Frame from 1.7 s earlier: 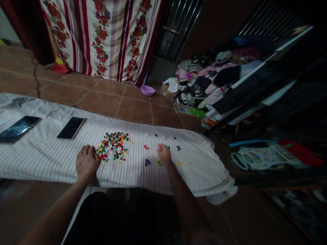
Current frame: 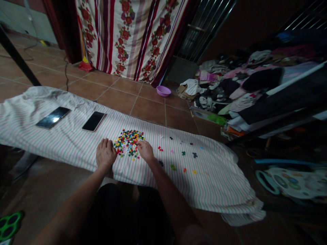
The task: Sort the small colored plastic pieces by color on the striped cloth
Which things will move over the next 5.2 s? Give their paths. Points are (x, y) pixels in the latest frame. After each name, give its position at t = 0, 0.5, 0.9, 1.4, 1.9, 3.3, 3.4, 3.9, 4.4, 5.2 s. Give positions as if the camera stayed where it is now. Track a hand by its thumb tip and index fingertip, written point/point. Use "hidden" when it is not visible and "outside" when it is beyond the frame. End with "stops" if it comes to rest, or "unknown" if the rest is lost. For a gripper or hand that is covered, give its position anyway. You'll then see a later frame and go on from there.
small black plastic piece: hidden hidden (138, 140) (162, 138) hidden hidden hidden hidden hidden hidden
right hand: (139, 146)/(135, 145) (137, 145)/(135, 144) (139, 143)/(137, 142) (164, 140)/(159, 138) unknown

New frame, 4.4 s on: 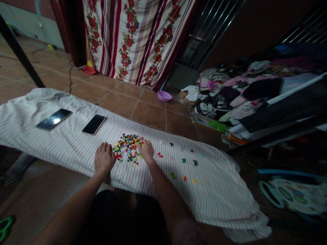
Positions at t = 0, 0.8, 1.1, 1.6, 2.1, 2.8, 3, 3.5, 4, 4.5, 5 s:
small black plastic piece: hidden (142, 143) (145, 143) (162, 142) (172, 145) (172, 146) hidden hidden hidden hidden hidden
right hand: (141, 145)/(140, 144) (143, 144)/(143, 143) (145, 144)/(145, 143) (162, 144)/(161, 142) (172, 148)/(171, 146) (174, 148)/(172, 146) (172, 146)/(170, 143) (145, 139)/(141, 139) (140, 139)/(137, 137) (139, 140)/(135, 138) (138, 143)/(135, 142)

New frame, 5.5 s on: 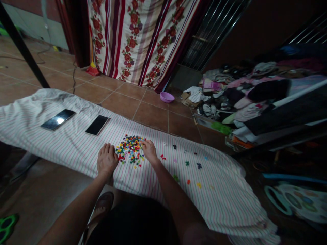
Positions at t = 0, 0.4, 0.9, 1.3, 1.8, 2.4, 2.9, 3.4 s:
small dark green plastic piece: hidden hidden hidden hidden (140, 143) (145, 147) (164, 154) (187, 163)
right hand: (144, 145)/(139, 144) (143, 145)/(139, 145) (146, 145)/(141, 143) (142, 145)/(138, 146) (141, 144)/(139, 144) (146, 149)/(146, 148) (164, 155)/(165, 154) (188, 166)/(188, 164)

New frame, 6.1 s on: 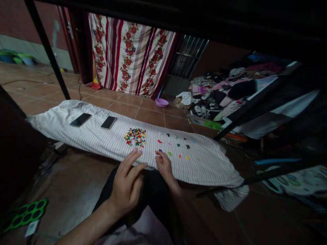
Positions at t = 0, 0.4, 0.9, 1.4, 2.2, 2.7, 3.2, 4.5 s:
small beige plastic piece: hidden hidden hidden hidden hidden (144, 138) (166, 142) (199, 158)
left hand: (136, 176)/(141, 165) (131, 160)/(131, 153) (133, 152)/(130, 144) (136, 148)/(130, 138) (136, 142)/(135, 136) stops
right hand: (158, 157)/(155, 153) (145, 143)/(141, 143) (139, 140)/(137, 141) (139, 140)/(138, 142) (140, 140)/(138, 141) (144, 141)/(142, 139) (166, 146)/(164, 144) (201, 162)/(197, 159)

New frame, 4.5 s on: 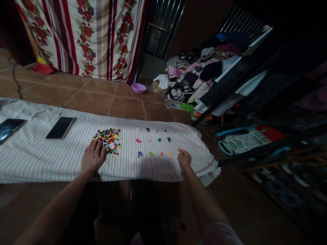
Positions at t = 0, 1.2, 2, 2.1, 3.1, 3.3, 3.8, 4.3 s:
small beige plastic piece: hidden hidden hidden hidden (118, 142) (123, 142) (151, 145) (178, 153)
right hand: (181, 154)/(177, 150) (114, 146)/(111, 146) (110, 145)/(109, 146) (110, 144)/(109, 146) (119, 145)/(116, 143) (125, 146)/(122, 143) (153, 149)/(150, 146) (179, 156)/(177, 153)

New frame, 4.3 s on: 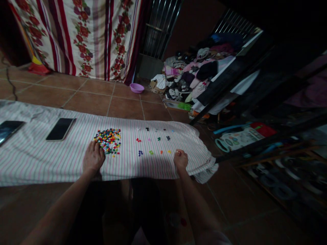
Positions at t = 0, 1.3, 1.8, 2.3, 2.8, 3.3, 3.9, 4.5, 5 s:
small yellow plastic piece: hidden hidden hidden hidden (119, 146) (121, 144) (148, 143) (169, 150) (169, 149)
left hand: (103, 152)/(104, 144) (101, 150)/(101, 143) (101, 150)/(102, 143) (101, 149)/(102, 143) (102, 151)/(105, 146) (101, 151)/(102, 144) (102, 151)/(103, 151) (102, 152)/(104, 147) (102, 151)/(104, 147)
right hand: (178, 154)/(176, 151) (171, 150)/(169, 148) (143, 149)/(139, 147) (121, 147)/(117, 146) (120, 147)/(117, 148) (123, 146)/(120, 144) (150, 145)/(146, 144) (170, 152)/(168, 150) (169, 151)/(168, 148)

